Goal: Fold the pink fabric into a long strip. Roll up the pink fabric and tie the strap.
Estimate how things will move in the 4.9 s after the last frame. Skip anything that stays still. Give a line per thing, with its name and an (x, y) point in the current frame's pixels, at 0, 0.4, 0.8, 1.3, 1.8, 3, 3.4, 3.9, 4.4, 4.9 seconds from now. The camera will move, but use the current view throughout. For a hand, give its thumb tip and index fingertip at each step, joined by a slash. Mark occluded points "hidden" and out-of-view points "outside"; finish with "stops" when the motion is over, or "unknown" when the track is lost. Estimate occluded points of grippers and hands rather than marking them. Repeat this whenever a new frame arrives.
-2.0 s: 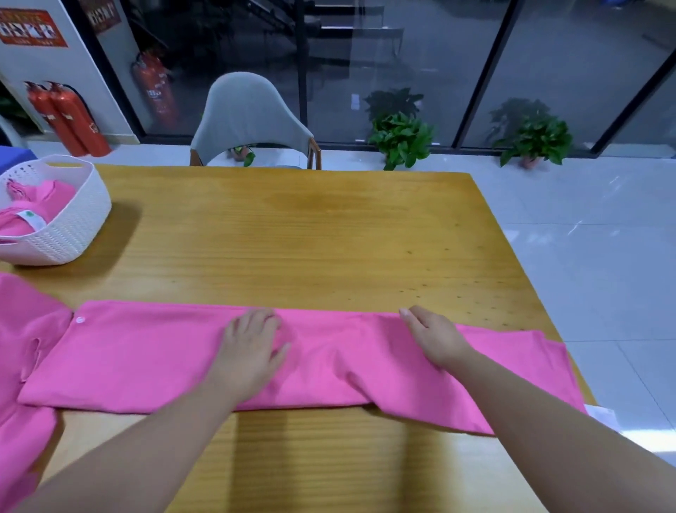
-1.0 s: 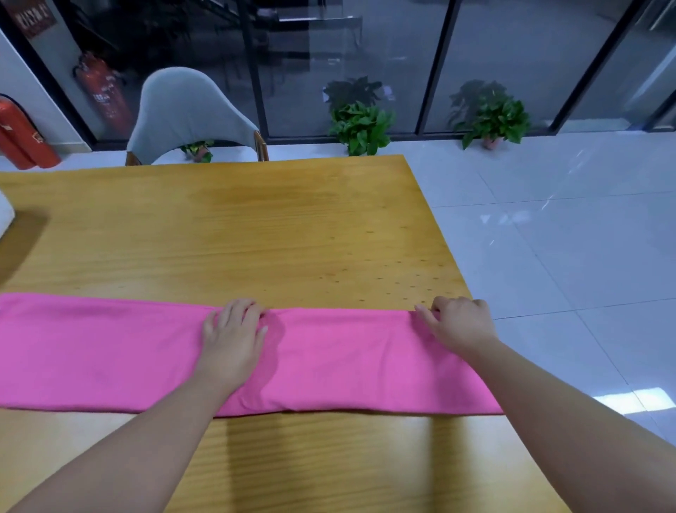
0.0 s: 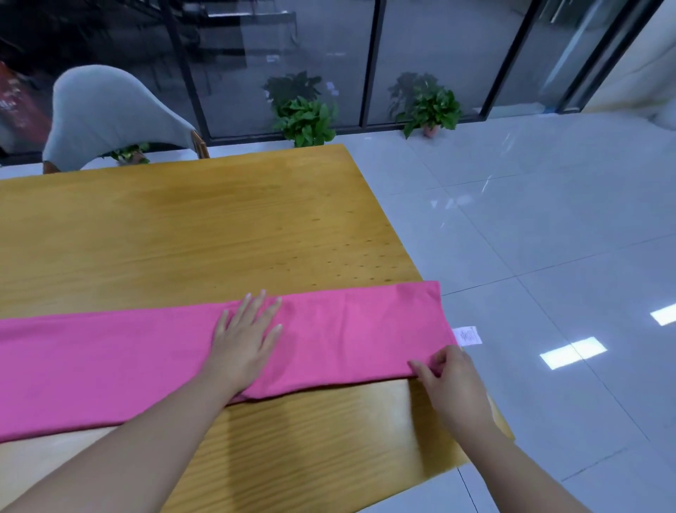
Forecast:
pink towel with strap and tag: (169, 363) (140, 368) (133, 368) (131, 374) (189, 380) (37, 373) (47, 389) (41, 390) (25, 395) (76, 362)
left hand: (282, 329)/(279, 296) (241, 331)/(238, 304) (239, 333)/(233, 304) (251, 343)/(245, 308) (285, 188)/(316, 237) outside outside outside (14, 431)/(24, 430) (47, 330)/(81, 298)
right hand: (413, 359)/(436, 367) (423, 356)/(436, 372) (424, 340)/(423, 345) (418, 322)/(423, 324) (299, 273)/(283, 252) (208, 399)/(179, 339) (195, 414)/(182, 342) (177, 413)/(157, 364) (92, 369)/(109, 345) (149, 407)/(123, 393)

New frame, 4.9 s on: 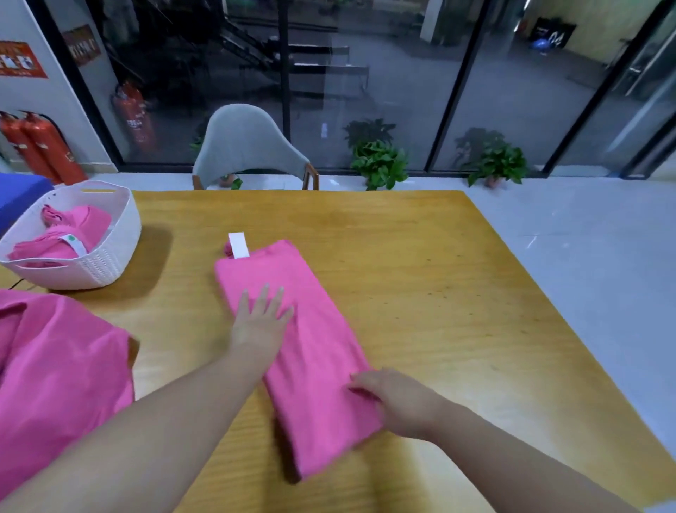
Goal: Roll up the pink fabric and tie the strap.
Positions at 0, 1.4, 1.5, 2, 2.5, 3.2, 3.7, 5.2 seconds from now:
pink towel with strap and tag: (304, 349) (299, 356) (300, 356) (298, 351) (300, 355) (301, 355) (295, 352) (285, 304)
left hand: (279, 318)/(296, 296) (264, 429)/(270, 417) (274, 444)/(287, 442) (289, 446)/(282, 428) (298, 443)/(289, 416) (299, 460)/(288, 406) (316, 411)/(295, 385) (292, 317)/(272, 308)
right hand: (375, 397)/(343, 382) (353, 412)/(346, 397) (343, 431)/(331, 417) (329, 417)/(333, 401) (323, 398)/(336, 380) (328, 477)/(323, 417) (316, 405)/(319, 392) (291, 320)/(292, 304)

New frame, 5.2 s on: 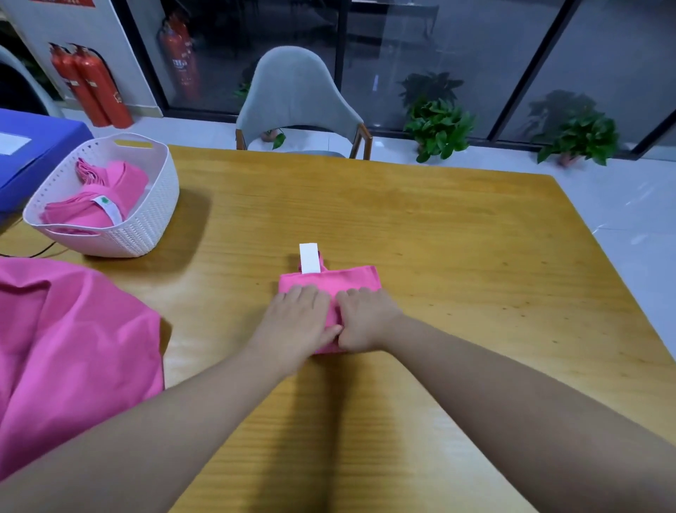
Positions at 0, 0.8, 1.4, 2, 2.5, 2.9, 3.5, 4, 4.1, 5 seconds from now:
pink towel with strap and tag: (332, 305) (329, 292) (349, 309) (413, 371) (462, 399) (439, 434) (456, 485) (414, 471) (395, 448) (319, 377)
left hand: (339, 324)/(316, 307) (322, 323)/(314, 273) (338, 353)/(335, 333) (347, 372)/(352, 358) (318, 315)/(315, 279) (275, 300)/(318, 283) (185, 387)/(171, 348) (418, 468)/(396, 265) (372, 410)/(386, 276) (296, 353)/(283, 250)
right hand: (337, 324)/(339, 303) (339, 301)/(331, 286) (318, 314)/(323, 310) (423, 412)/(357, 330) (483, 490)/(386, 344) (428, 499)/(364, 349) (437, 505)/(368, 367) (381, 475)/(373, 374) (370, 476)/(375, 381) (280, 389)/(278, 283)

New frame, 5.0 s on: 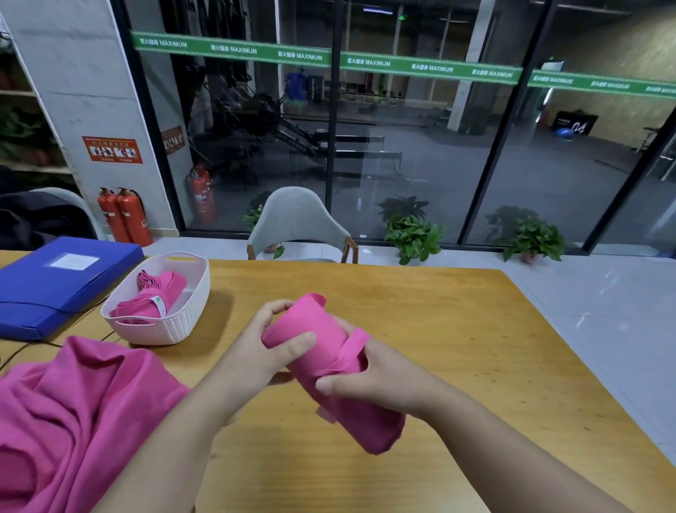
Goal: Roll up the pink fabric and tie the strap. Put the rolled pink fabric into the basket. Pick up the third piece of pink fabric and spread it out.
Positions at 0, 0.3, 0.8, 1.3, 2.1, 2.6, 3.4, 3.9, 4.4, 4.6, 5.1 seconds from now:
pink towel with strap and tag: (333, 370) (296, 357) (231, 334) (177, 264) (184, 276) (180, 275) (171, 293) stops
pink fabric with white snaps: (79, 418) (79, 418) (79, 418) (79, 418) (79, 418) (79, 418) (110, 471) (288, 350) (381, 336) (368, 322) (349, 305)
left hand: (322, 350)/(310, 307) (275, 329)/(261, 311) (220, 293)/(218, 288) (194, 251)/(170, 257) (183, 289)/(170, 283) (178, 299)/(176, 298) (123, 364)/(135, 365) (293, 263)/(241, 224) (300, 223)/(316, 220) (308, 177)/(329, 173) (326, 128)/(345, 126)
right hand: (310, 384)/(306, 327) (330, 330)/(315, 324) (217, 331)/(219, 331) (200, 247)/(183, 270) (190, 305)/(189, 278) (188, 304)/(174, 289) (137, 451)/(190, 365) (337, 243)/(329, 233) (453, 284)/(447, 287) (445, 357)/(437, 335) (366, 227)/(364, 166)

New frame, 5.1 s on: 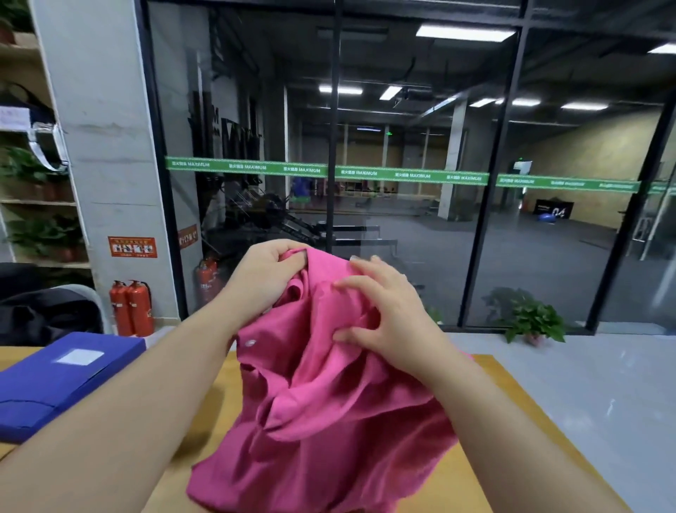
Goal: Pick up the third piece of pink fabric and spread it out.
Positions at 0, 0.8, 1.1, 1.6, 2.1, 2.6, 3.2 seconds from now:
pink fabric with white snaps: (327, 397) (348, 396) (384, 421) (359, 432) (374, 425) (374, 354) (344, 353)
left hand: (303, 254)/(316, 253) (265, 254)/(274, 228) (350, 343)/(353, 338) (342, 301)/(357, 301) (415, 365)/(396, 330) (289, 217)/(308, 217) (350, 219)/(345, 191)
right hand: (330, 330)/(327, 284) (415, 278)/(408, 281) (428, 272)/(415, 280) (360, 292)/(369, 278) (416, 269)/(406, 267) (459, 217)/(453, 225) (446, 178)/(438, 190)

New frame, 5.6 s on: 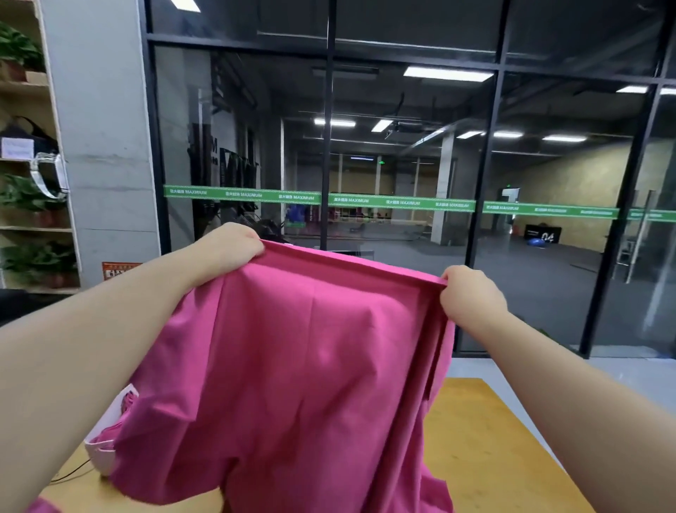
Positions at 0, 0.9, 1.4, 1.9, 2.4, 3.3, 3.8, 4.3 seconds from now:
pink fabric with white snaps: (306, 381) (315, 363) (337, 376) (349, 363) (360, 366) (321, 329) (237, 350) (287, 360)
left hand: (257, 247)/(262, 257) (234, 263)/(224, 263) (367, 282)/(366, 271) (335, 281)/(342, 232) (378, 267)/(367, 262) (328, 180)/(311, 185) (259, 170)/(273, 166) (244, 191)/(252, 205)
right hand: (462, 293)/(449, 289) (480, 254)/(463, 251) (345, 232)/(359, 256) (414, 241)/(398, 240) (363, 252)/(378, 245) (386, 313)/(366, 312) (316, 315)/(280, 306) (317, 254)/(314, 251)

